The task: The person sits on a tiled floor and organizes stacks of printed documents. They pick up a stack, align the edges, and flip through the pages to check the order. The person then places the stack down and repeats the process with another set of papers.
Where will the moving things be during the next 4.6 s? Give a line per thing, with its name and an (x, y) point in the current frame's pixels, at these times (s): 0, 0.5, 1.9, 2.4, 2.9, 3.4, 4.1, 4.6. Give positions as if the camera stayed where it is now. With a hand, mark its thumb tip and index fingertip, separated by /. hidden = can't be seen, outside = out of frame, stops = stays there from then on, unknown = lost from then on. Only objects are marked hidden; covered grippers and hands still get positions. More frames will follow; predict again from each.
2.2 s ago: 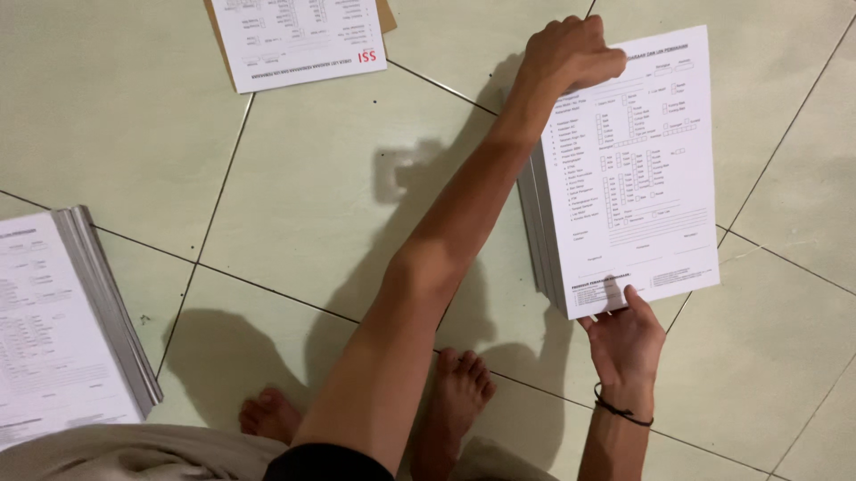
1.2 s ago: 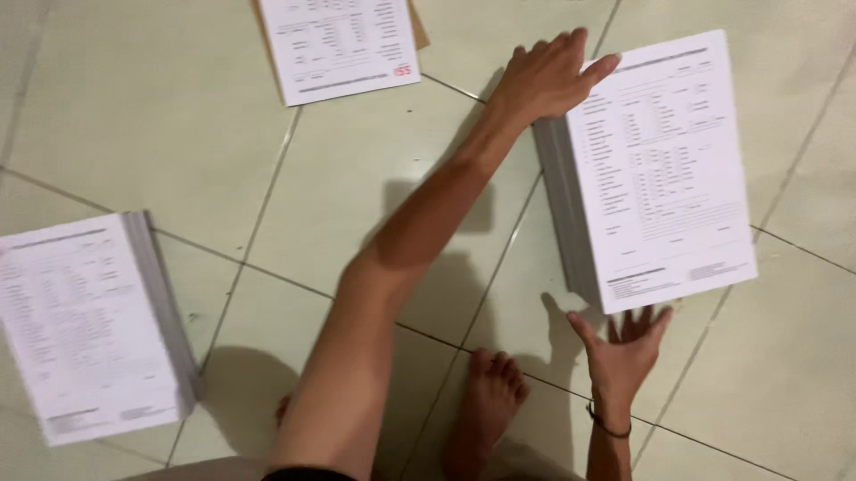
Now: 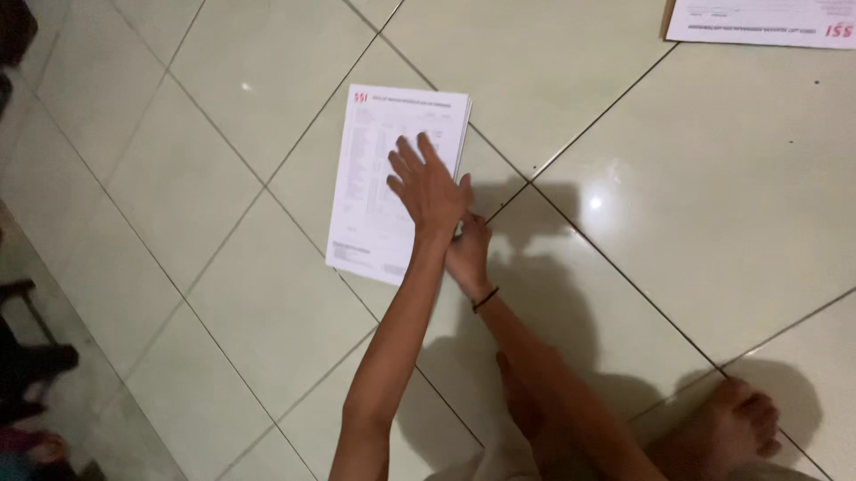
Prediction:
thick bundle of printed SSI forms: (397, 184) (392, 191) (375, 194) (386, 187) (443, 192) (605, 210) (761, 221) (769, 214)
left hand: (466, 189)/(422, 147) (458, 190)/(420, 137) (397, 185)/(374, 147) (439, 180)/(400, 129) (454, 153)/(429, 124) (579, 167)/(581, 93) (649, 232)/(637, 189) (660, 227)/(633, 176)
right hand: (435, 230)/(442, 220) (423, 235)/(440, 221) (370, 234)/(409, 193) (384, 235)/(415, 191) (462, 234)/(477, 192) (629, 257)/(613, 199) (844, 263)/(820, 213) (836, 253)/outside

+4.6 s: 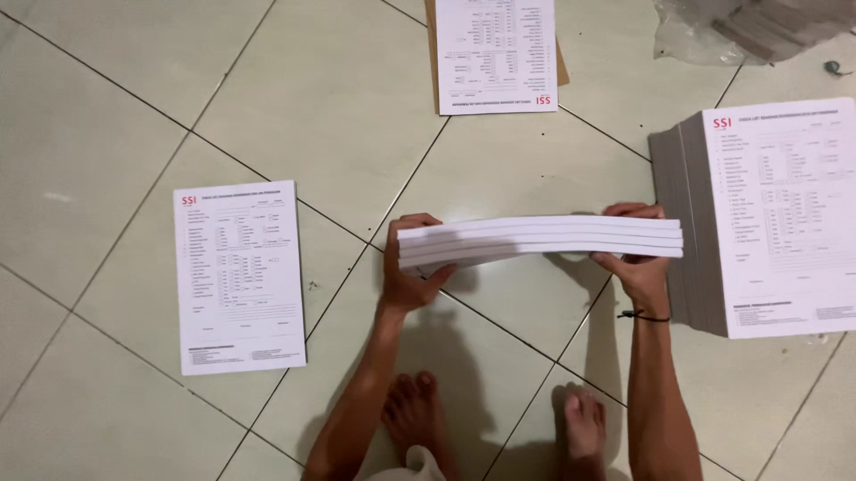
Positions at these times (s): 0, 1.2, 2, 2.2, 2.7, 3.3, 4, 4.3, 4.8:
thick bundle of printed SSI forms: (539, 240) (529, 246) (524, 251) (521, 256) (515, 262) (519, 282) (508, 283) (519, 279) (511, 255)
left hand: (462, 272)/(428, 234) (451, 264)/(421, 222) (438, 280)/(410, 246) (442, 279)/(412, 254) (439, 280)/(410, 248) (434, 305)/(403, 277) (480, 300)/(522, 271) (410, 294)/(418, 260) (421, 268)/(403, 233)
right hand: (593, 258)/(630, 226) (605, 277)/(616, 226) (583, 288)/(621, 255) (584, 291)/(612, 265) (587, 313)/(612, 268) (588, 325)/(621, 292) (576, 318)/(599, 285) (578, 321)/(599, 286) (587, 298)/(597, 238)

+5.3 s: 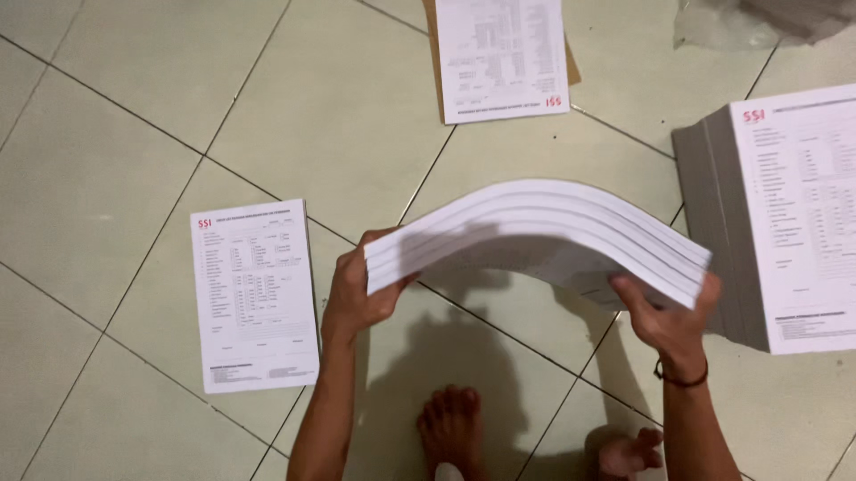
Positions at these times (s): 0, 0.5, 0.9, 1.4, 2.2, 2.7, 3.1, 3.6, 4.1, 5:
thick bundle of printed SSI forms: (535, 234) (527, 282) (514, 276) (516, 298) (519, 294) (506, 303) (593, 334) (559, 302) (575, 292) (563, 279)
left hand: (420, 281)/(401, 241) (432, 316)/(407, 283) (432, 307)/(402, 275) (431, 324)/(398, 300) (442, 313)/(412, 280) (458, 328)/(414, 279) (496, 329)/(491, 295) (493, 302)/(478, 265) (508, 312)/(480, 269) (504, 302)/(482, 261)
right hand: (613, 287)/(636, 269) (597, 323)/(616, 297) (582, 319)/(612, 286) (590, 330)/(617, 301) (469, 325)/(464, 292) (536, 356)/(554, 325) (600, 365)/(627, 330) (569, 327)/(603, 294) (575, 320)/(593, 304) (586, 318)/(595, 313)

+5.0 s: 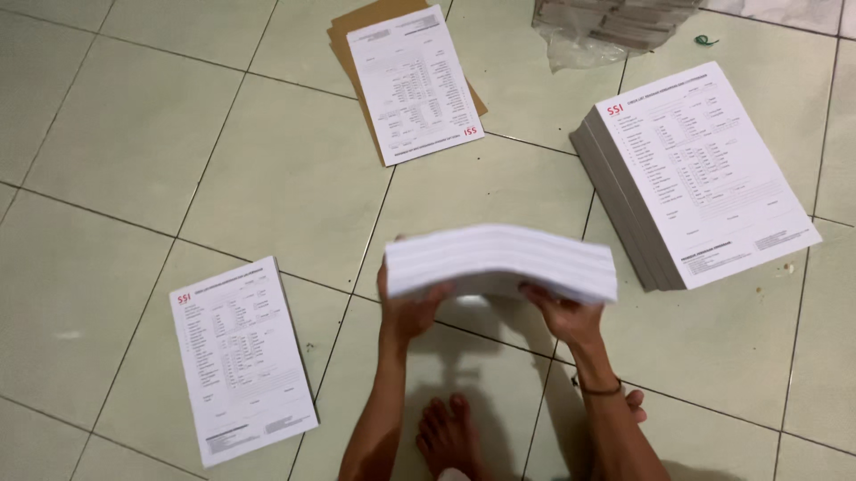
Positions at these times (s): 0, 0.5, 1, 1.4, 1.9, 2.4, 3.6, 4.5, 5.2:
thick bundle of printed SSI forms: (500, 263) (488, 286) (501, 291) (503, 296) (495, 284) (483, 285) (481, 259) stops
left hand: (454, 291)/(428, 261) (444, 307)/(419, 285) (455, 322)/(426, 290) (457, 353)/(430, 319) (442, 334)/(424, 283) (449, 342)/(418, 285) (404, 312)/(376, 290) (412, 316)/(387, 295) (411, 296)/(381, 285)
right hand: (531, 294)/(537, 288) (509, 312)/(532, 289) (455, 330)/(442, 277) (476, 336)/(462, 290) (451, 333)/(432, 285) (450, 336)/(431, 293) (564, 274)/(580, 244) (545, 272)/(549, 245) (550, 279)/(560, 250)

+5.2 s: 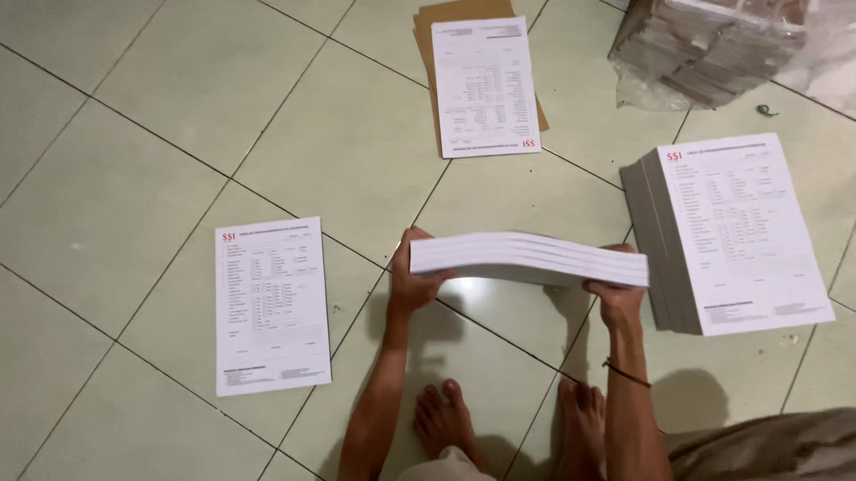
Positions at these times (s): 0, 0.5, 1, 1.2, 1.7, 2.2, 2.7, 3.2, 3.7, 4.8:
thick bundle of printed SSI forms: (528, 259) (520, 260) (513, 258) (510, 257) (513, 256) (506, 248) (502, 272) (500, 266) (506, 285) (509, 299)
left hand: (460, 275)/(433, 258) (451, 280)/(429, 258) (532, 277)/(552, 250) (530, 281)/(547, 254) (537, 280)/(552, 261) (494, 273)/(493, 245) (448, 299)/(427, 276) (458, 295)/(432, 255) (469, 309)/(443, 277) (472, 302)/(461, 280)
right hand: (581, 289)/(599, 265) (575, 291)/(590, 274) (572, 290)/(587, 273) (564, 292)/(575, 274) (547, 292)/(561, 270) (571, 290)/(594, 260) (526, 299)/(548, 268) (516, 294)/(542, 257) (521, 306)/(540, 275) (541, 302)/(554, 281)

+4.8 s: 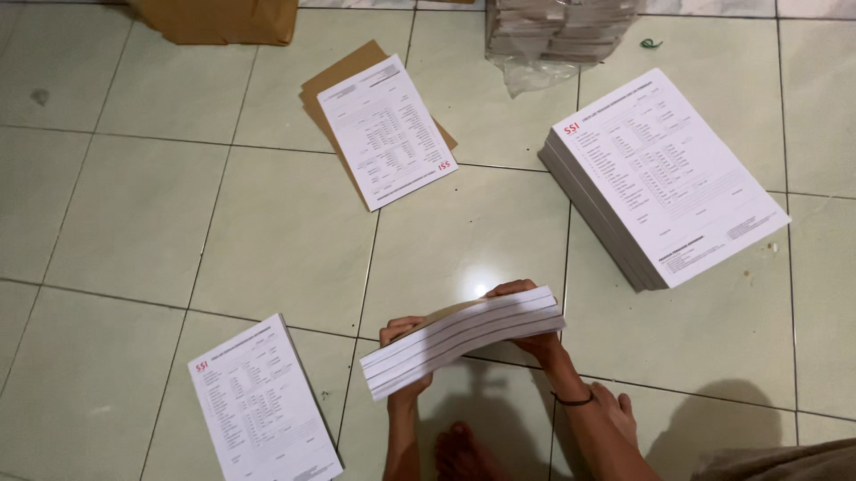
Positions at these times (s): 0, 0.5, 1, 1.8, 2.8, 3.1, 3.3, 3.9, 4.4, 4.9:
thick bundle of printed SSI forms: (463, 335) (498, 257) (733, 35) (686, 147) (684, 153) (683, 155) (684, 152) (682, 157) stops
left hand: (430, 352)/(412, 336) (464, 322)/(448, 315) outside (663, 180)/(638, 190) (653, 189)/(597, 176) (648, 187)/(597, 178) (643, 187)/(598, 180) stops
right hand: (492, 327)/(498, 300) (534, 292)/(579, 248) (713, 280)/(725, 279) (699, 126)/(707, 123) (706, 130)/(700, 131) (705, 130)/(705, 133) (701, 134)/(694, 134) (710, 138)/(706, 137) stops

